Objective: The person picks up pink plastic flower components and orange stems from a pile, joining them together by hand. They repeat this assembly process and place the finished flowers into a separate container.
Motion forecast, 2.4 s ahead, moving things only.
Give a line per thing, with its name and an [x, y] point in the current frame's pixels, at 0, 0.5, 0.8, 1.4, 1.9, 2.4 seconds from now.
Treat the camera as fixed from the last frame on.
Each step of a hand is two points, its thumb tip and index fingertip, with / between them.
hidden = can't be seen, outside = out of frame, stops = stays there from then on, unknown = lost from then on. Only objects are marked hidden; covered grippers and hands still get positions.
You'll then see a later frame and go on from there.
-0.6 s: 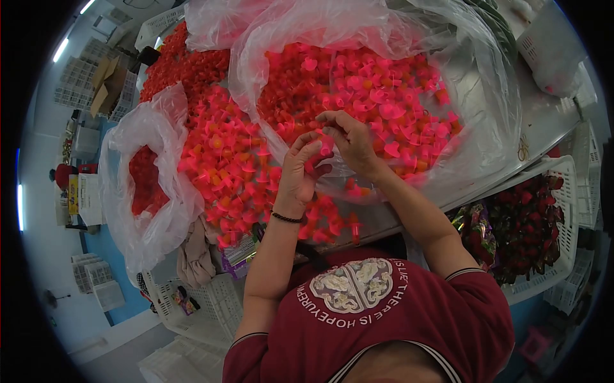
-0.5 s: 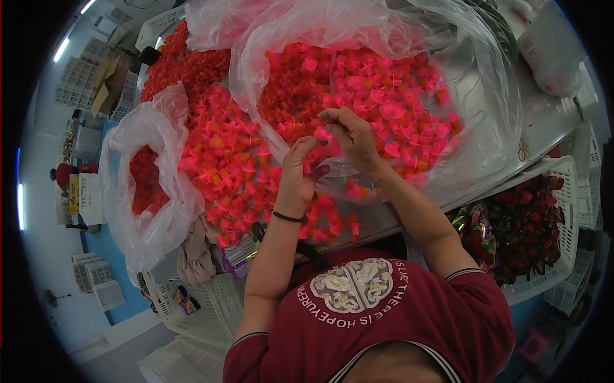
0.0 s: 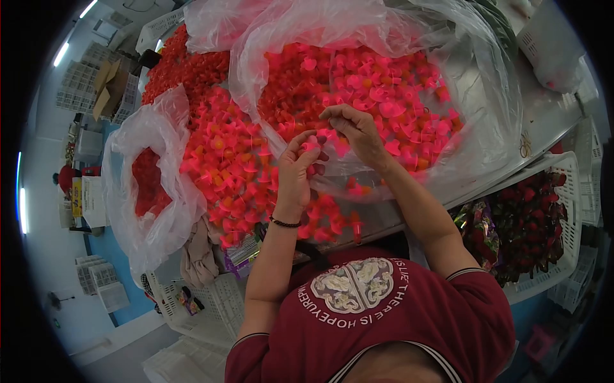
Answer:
left hand: [317, 148]/[314, 131] [320, 150]/[308, 138] [322, 156]/[310, 141] [321, 157]/[309, 143] [320, 157]/[308, 142] [314, 157]/[308, 138]
right hand: [333, 120]/[324, 116] [328, 128]/[321, 127] [328, 133]/[320, 131] [326, 136]/[320, 135] [321, 136]/[315, 138] [319, 131]/[331, 143]

